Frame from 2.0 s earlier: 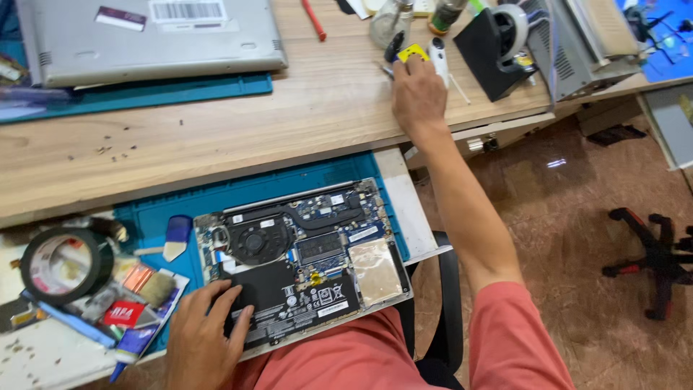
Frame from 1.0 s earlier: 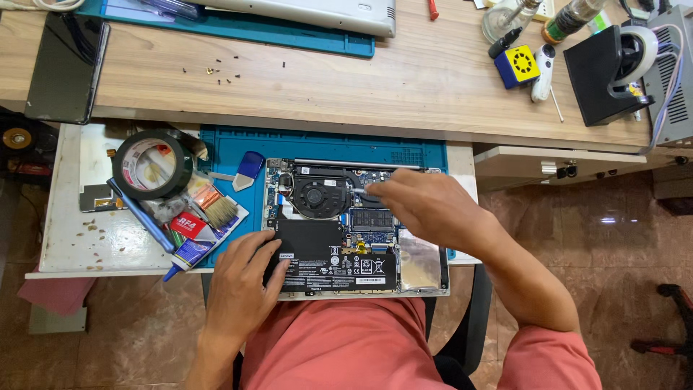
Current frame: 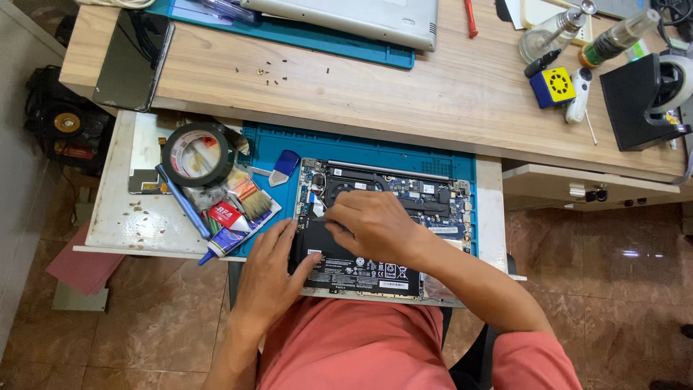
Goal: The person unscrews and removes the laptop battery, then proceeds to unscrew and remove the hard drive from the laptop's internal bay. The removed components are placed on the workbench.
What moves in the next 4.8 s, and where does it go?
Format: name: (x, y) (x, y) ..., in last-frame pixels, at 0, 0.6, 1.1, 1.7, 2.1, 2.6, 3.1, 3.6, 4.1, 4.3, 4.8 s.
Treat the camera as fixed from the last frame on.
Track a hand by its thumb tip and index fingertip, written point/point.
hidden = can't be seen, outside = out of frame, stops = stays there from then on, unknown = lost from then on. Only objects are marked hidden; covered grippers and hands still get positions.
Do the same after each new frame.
metal tweezers with red end: (325, 220) hidden hidden hidden hidden hidden hidden (305, 218) (368, 157) (376, 113) (338, 98)
left hand: (318, 256)/(296, 221) (317, 250)/(296, 219) (316, 251)/(300, 226) (307, 226)/(282, 202) (303, 220)/(274, 190) (300, 216)/(276, 188) (282, 226)/(266, 181) (296, 223)/(297, 209) (277, 149)/(290, 139) (295, 155)/(306, 149) (276, 190)/(289, 184)
right hand: (328, 223)/(331, 219) (316, 218)/(319, 220) (290, 217)/(287, 221) (285, 210)/(276, 201) (285, 215)/(271, 208) (300, 214)/(277, 195) (296, 217)/(280, 198) (311, 213)/(309, 205) (366, 159)/(358, 150) (387, 116)/(380, 101) (347, 103)/(337, 75)

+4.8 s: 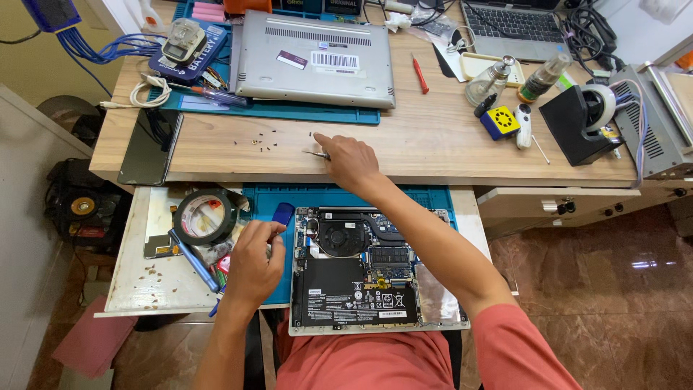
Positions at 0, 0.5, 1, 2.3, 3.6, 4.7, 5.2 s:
metal tweezers with red end: (321, 155) (311, 144) (278, 162) (216, 137) (355, 137) (364, 139) (348, 148)
bunch of tiny screws: (262, 142) (262, 142) (262, 142) hidden (230, 126) stops
left hand: (275, 237)/(286, 230) (268, 246)/(277, 239) (261, 252)/(270, 246) (269, 264)/(278, 260) (215, 146)/(239, 130) (240, 153)/(246, 128) (249, 152)/(253, 130)
right hand: (328, 158)/(318, 137) (324, 144)/(312, 138) (266, 167)/(283, 171) (217, 151)/(224, 120) (350, 148)/(330, 137) (357, 151)/(356, 133) (346, 153)/(336, 147)

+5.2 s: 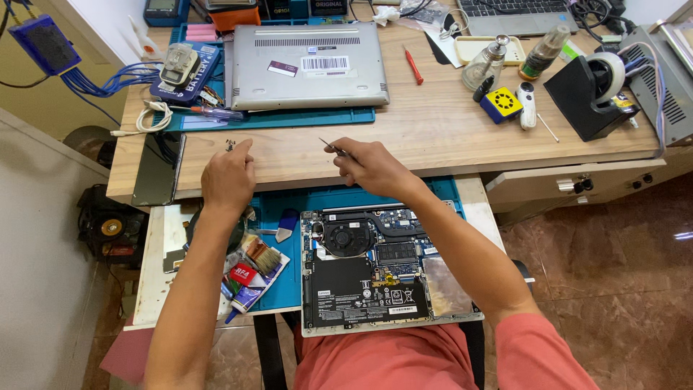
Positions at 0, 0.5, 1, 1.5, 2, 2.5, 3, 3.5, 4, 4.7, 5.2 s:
metal tweezers with red end: (340, 152) (353, 167) (375, 205) (344, 259) (321, 314) (400, 300) (436, 298) (459, 312) (449, 285) (436, 277) (440, 272)
left hand: (249, 165)/(250, 144) (251, 184)/(245, 165) (298, 274)/(298, 256) (292, 297)/(297, 286) (309, 337)/(298, 315) (346, 321)/(342, 297) (337, 324)/(339, 284) (342, 327)/(344, 282) (360, 328)/(363, 292) (395, 317)/(383, 287) (394, 317)/(383, 300)
right hand: (338, 158)/(329, 152) (366, 175)/(357, 160) (373, 208)/(366, 199) (343, 262)/(337, 258) (325, 316)/(330, 313) (400, 303)/(408, 303) (437, 300)/(433, 299) (453, 309)/(456, 309) (446, 287)/(448, 284) (440, 281)/(439, 277) (438, 276)/(439, 270)

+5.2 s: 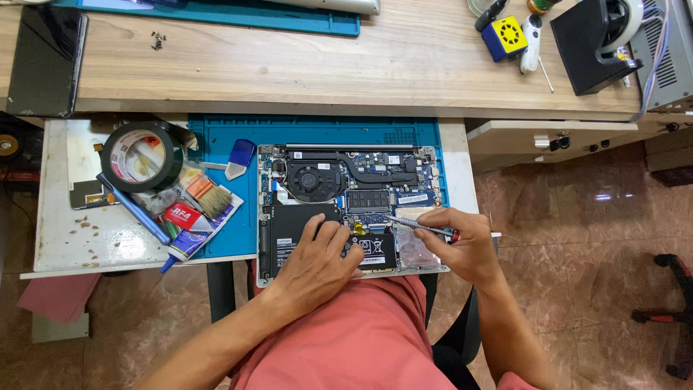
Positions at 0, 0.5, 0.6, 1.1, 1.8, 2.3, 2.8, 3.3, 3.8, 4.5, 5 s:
metal tweezers with red end: (420, 226) (403, 232) (403, 232) (406, 233) (404, 234) (399, 237) (335, 285) (329, 282) (304, 280) hidden hidden
left hand: (362, 270)/(352, 251) (287, 225)/(255, 195) (290, 227)/(254, 199) (295, 222)/(251, 199) (264, 199)/(248, 194) (283, 251)/(276, 217) (294, 279)/(295, 240) (285, 281)/(303, 247) (285, 283)/(302, 250) (288, 283)/(302, 252) (292, 285)/(304, 252)
right hand: (417, 230)/(420, 223) (401, 235)/(389, 223) (400, 236)/(390, 224) (402, 236)/(391, 224) (397, 236)/(388, 224) (396, 237)/(382, 223) (341, 288)/(345, 288) (331, 286)/(336, 282) (322, 288)/(322, 291) (301, 292)/(292, 279) (309, 288)/(294, 280)

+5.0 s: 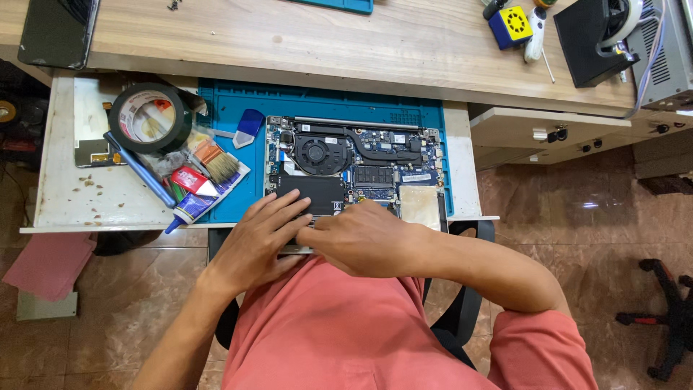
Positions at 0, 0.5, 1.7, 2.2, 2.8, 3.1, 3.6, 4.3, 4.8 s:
metal tweezers with red end: hidden hidden (310, 216) (314, 231) (319, 248) (329, 245) (370, 211) (449, 202) (433, 221)
left hand: (299, 252)/(314, 218) (315, 254)/(322, 231) (294, 216)/(304, 223) (301, 238)/(305, 212) (311, 256)/(312, 244) (318, 251)/(316, 236) (220, 85)/(213, 90) (307, 212)/(306, 168) (311, 252)/(315, 203)
right hand: (321, 247)/(306, 239) (324, 246)/(304, 236) (320, 253)/(317, 233) (315, 248)/(303, 224) (328, 253)/(317, 241) (335, 249)/(332, 239) (362, 216)/(364, 215) (459, 195)/(460, 199) (428, 227)/(426, 212)

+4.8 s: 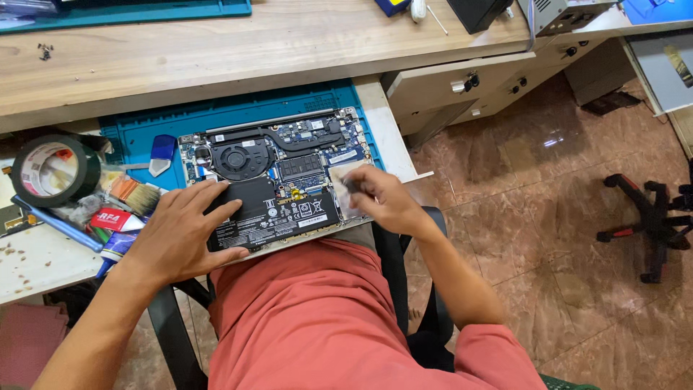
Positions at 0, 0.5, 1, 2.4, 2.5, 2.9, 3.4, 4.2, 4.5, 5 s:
metal tweezers with red end: (354, 190) (332, 222) (330, 218) (377, 204) (375, 204) (372, 206) (367, 201) (365, 200) (355, 199) (361, 203)
left hand: (246, 253)/(240, 206) (245, 251)/(239, 199) (245, 251)/(238, 193) (326, 226)/(327, 209) (326, 226)/(328, 209) (325, 225)/(327, 209) (322, 226)/(326, 211) (320, 227)/(328, 210) (319, 223)/(333, 205) (323, 223)/(337, 207)
right hand: (351, 197)/(344, 183) (326, 229)/(307, 196) (326, 228)/(298, 183) (378, 206)/(373, 204) (374, 205)/(370, 203) (370, 209)/(366, 204) (366, 199)/(367, 200) (363, 199)/(367, 204) (359, 198)/(363, 202) (355, 203)/(364, 203)

